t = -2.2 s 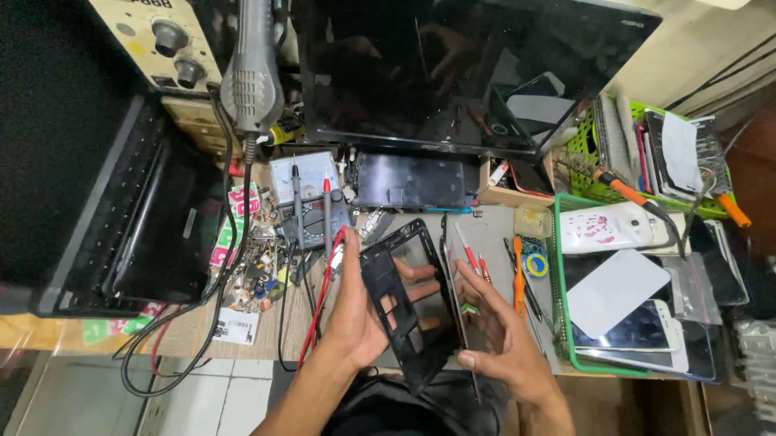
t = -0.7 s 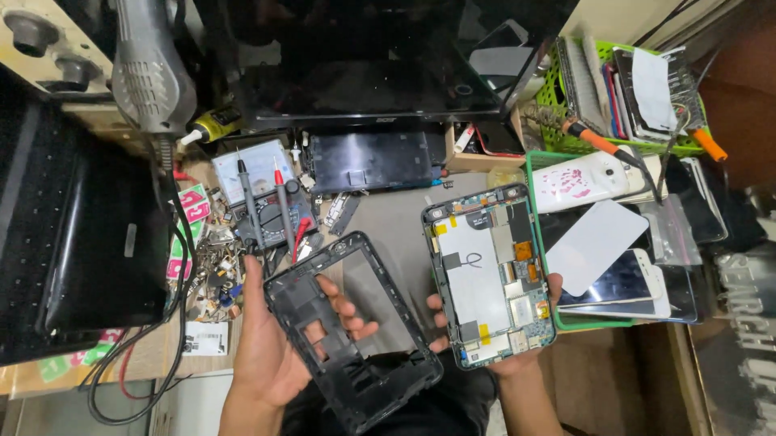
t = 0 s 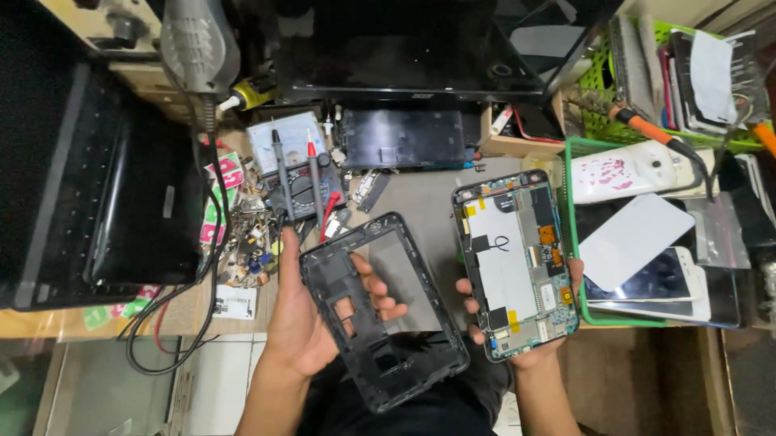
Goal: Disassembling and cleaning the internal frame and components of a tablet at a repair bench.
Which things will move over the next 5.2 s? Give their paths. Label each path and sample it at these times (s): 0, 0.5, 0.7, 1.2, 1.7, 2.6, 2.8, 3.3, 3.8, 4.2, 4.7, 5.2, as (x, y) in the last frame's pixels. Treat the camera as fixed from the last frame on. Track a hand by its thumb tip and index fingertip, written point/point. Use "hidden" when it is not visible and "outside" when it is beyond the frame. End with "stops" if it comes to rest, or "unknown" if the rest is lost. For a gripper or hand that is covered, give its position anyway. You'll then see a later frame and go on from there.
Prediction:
black plastic tablet frame: (384, 312) (382, 340) (373, 360) (380, 358) (379, 318) (416, 364) (401, 372) (369, 367) (347, 358) (334, 326) (359, 357) (417, 391)
tablet body with exposed circuit board: (515, 266) (513, 264) (513, 265) (509, 271) (519, 264) (493, 265) (487, 269) (443, 260) (419, 267) (422, 263) (412, 269) (416, 266)
left hand: (285, 234)/(366, 273) (285, 236)/(362, 293) (307, 236)/(359, 312) (324, 236)/(370, 311) (283, 246)/(375, 304) (325, 277)/(386, 305) (311, 285)/(372, 318) (277, 292)/(340, 318) (269, 281)/(330, 310) (281, 273)/(327, 304) (303, 281)/(354, 313) (347, 285)/(410, 339)
right hand: (578, 259)/(484, 246) (574, 260)/(481, 245) (575, 259)/(482, 244) (571, 261)/(475, 243) (580, 261)/(492, 235) (551, 261)/(475, 235) (546, 262)/(465, 230) (495, 266)/(441, 245) (457, 284)/(431, 273) (459, 282)/(452, 271) (450, 289)/(452, 273) (475, 302)/(469, 276)

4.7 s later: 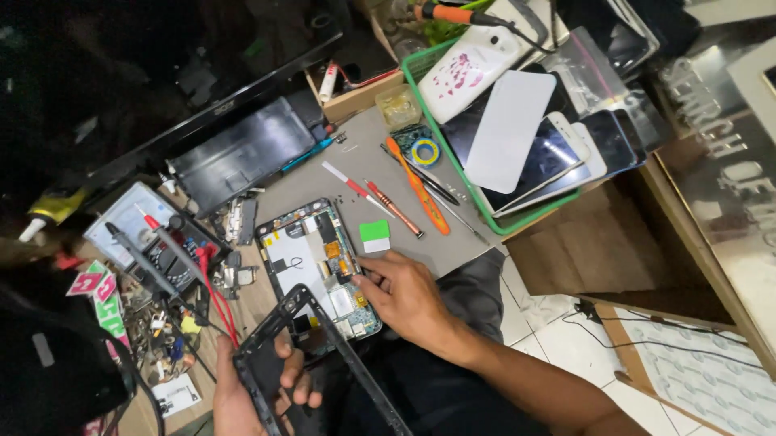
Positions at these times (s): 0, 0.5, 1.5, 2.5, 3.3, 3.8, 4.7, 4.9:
black plastic tablet frame: (313, 381) (349, 401) (351, 402) (337, 418) (333, 414) (331, 416) (334, 426) (332, 425)
left hand: (222, 344)/(286, 346) (244, 336)/(322, 355) (260, 317)/(338, 355) (323, 324)/(299, 335) (319, 331)/(305, 342) (314, 324)/(301, 341) (307, 338)/(301, 352) (311, 332)/(305, 346)
right hand: (356, 279)/(357, 258) (361, 290)/(349, 265) (349, 293)/(335, 287) (340, 310)/(335, 307) (340, 315)/(331, 286) (346, 313)/(330, 291) (351, 315)/(334, 303) (346, 317)/(332, 306)

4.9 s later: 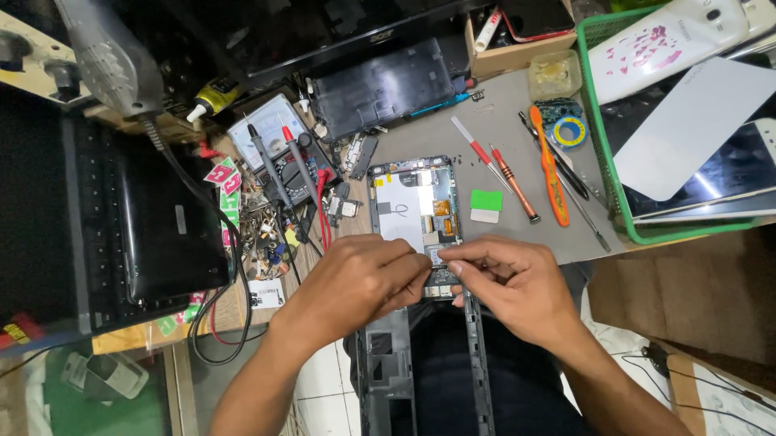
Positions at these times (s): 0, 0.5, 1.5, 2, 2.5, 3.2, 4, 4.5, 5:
black plastic tablet frame: (422, 361) (426, 359) (418, 358) (424, 363) (419, 356) (409, 337) (414, 323) (415, 262) (424, 245)
left hand: (423, 269)/(414, 281) (423, 271)/(429, 274) (420, 272)/(414, 269) (430, 275)/(411, 279) (407, 256)/(419, 250) (383, 251)/(383, 249) (382, 238)/(376, 245) (440, 221)/(387, 229) (455, 246)/(396, 265)
right hand: (456, 267)/(445, 253) (435, 263)/(436, 265) (464, 296)/(446, 254) (462, 293)/(446, 255) (458, 322)/(444, 244) (454, 349)/(436, 273) (453, 340)/(445, 264) (426, 320)/(434, 267) (430, 315)/(444, 276)

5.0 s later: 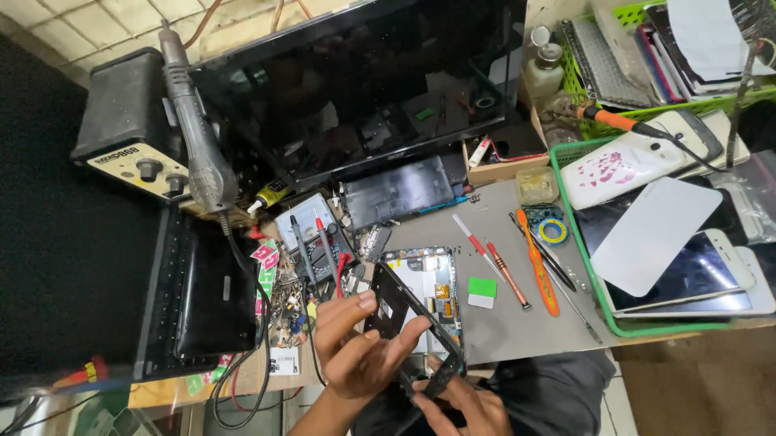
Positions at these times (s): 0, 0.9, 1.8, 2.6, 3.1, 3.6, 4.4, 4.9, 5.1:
black plastic tablet frame: (415, 327) (417, 304) (395, 198) stops
tablet body with exposed circuit board: (427, 297) (427, 297) (427, 297) (433, 317) (388, 368) (368, 319) (369, 303) (355, 303) (351, 306)
orange toothbrush: (536, 262) (536, 262) (536, 262) (536, 262) (536, 262) (533, 254) (393, 348) (400, 379) (411, 350)
left hand: (426, 327)/(373, 338) (282, 330)/(290, 342) (386, 405)/(375, 406) (387, 403)/(381, 369) (317, 418)/(352, 315) (313, 360)/(356, 313) (275, 343)/(349, 294) (255, 348)/(328, 293) (255, 356)/(326, 300)
right hand: (418, 395)/(430, 357) (441, 337)/(448, 296) (420, 246)/(429, 222) (461, 367)/(455, 352) (451, 344)/(435, 339) (524, 269)/(544, 259) (414, 361)/(385, 336) (422, 394)/(393, 375) (434, 367)/(408, 343)

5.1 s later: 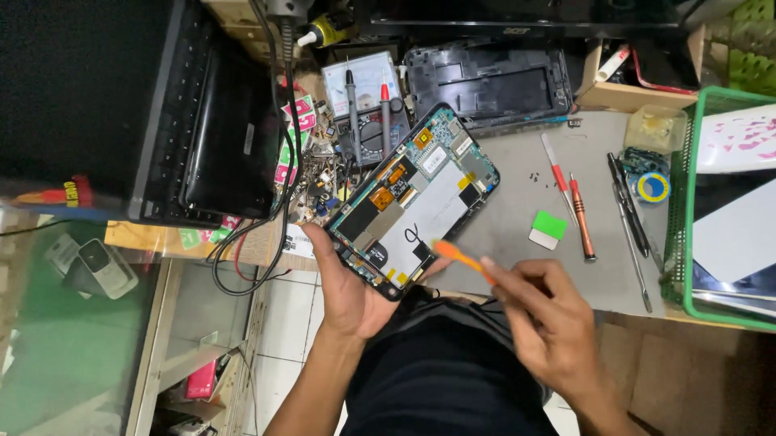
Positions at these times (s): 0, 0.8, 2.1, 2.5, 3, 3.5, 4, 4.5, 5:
tablet body with exposed circuit board: (412, 201) (421, 201) (408, 192) (384, 186) (389, 193) (393, 201) (392, 212) (361, 239) (312, 286)
orange toothbrush: (483, 269) (463, 293) (453, 303) (462, 315) (470, 286) (506, 248) (526, 242) (509, 267) (455, 294)
left hand: (305, 228)/(394, 186) (317, 260)/(410, 198) (285, 232)/(390, 181) (261, 230)/(359, 165) (326, 225)/(369, 177) (348, 244)/(366, 190) (334, 251)/(376, 201) (303, 281)/(341, 225) (262, 341)/(290, 277)
right hand: (503, 292)/(489, 262) (493, 306)/(465, 287) (477, 319)/(463, 299) (487, 324)/(463, 311) (492, 300)/(473, 286) (524, 269)/(512, 248) (535, 264)/(531, 240) (517, 283)/(521, 264) (469, 309)/(450, 294)

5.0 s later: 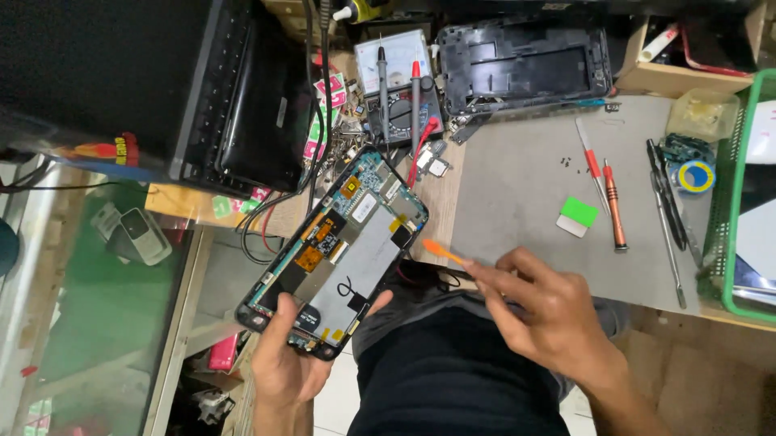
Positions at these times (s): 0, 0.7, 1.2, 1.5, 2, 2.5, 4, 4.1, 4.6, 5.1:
tablet body with exposed circuit board: (332, 252) (389, 265) (387, 265) (389, 265) (393, 268) (390, 264) (402, 249) (408, 250) (392, 248) (397, 254)
orange toothbrush: (473, 268) (478, 254) (518, 301) (512, 297) (507, 296) (487, 334) (477, 340) (487, 317) (490, 315) (504, 304)
left hand: (283, 294)/(312, 239) (354, 290)/(379, 256) (341, 282)/(367, 252) (344, 285)/(366, 250) (357, 301)/(378, 261) (348, 290)/(373, 262) (348, 268)/(382, 241) (347, 265)/(387, 240) (329, 280)/(360, 248) (330, 270)/(374, 239)
right hand: (487, 283)/(468, 266) (491, 275)/(477, 251) (525, 314)/(513, 298) (516, 307)/(512, 285) (510, 304)/(508, 287) (492, 344)/(488, 327) (493, 351)/(484, 337) (498, 326)/(489, 311) (505, 325)/(495, 312) (515, 313)/(507, 300)

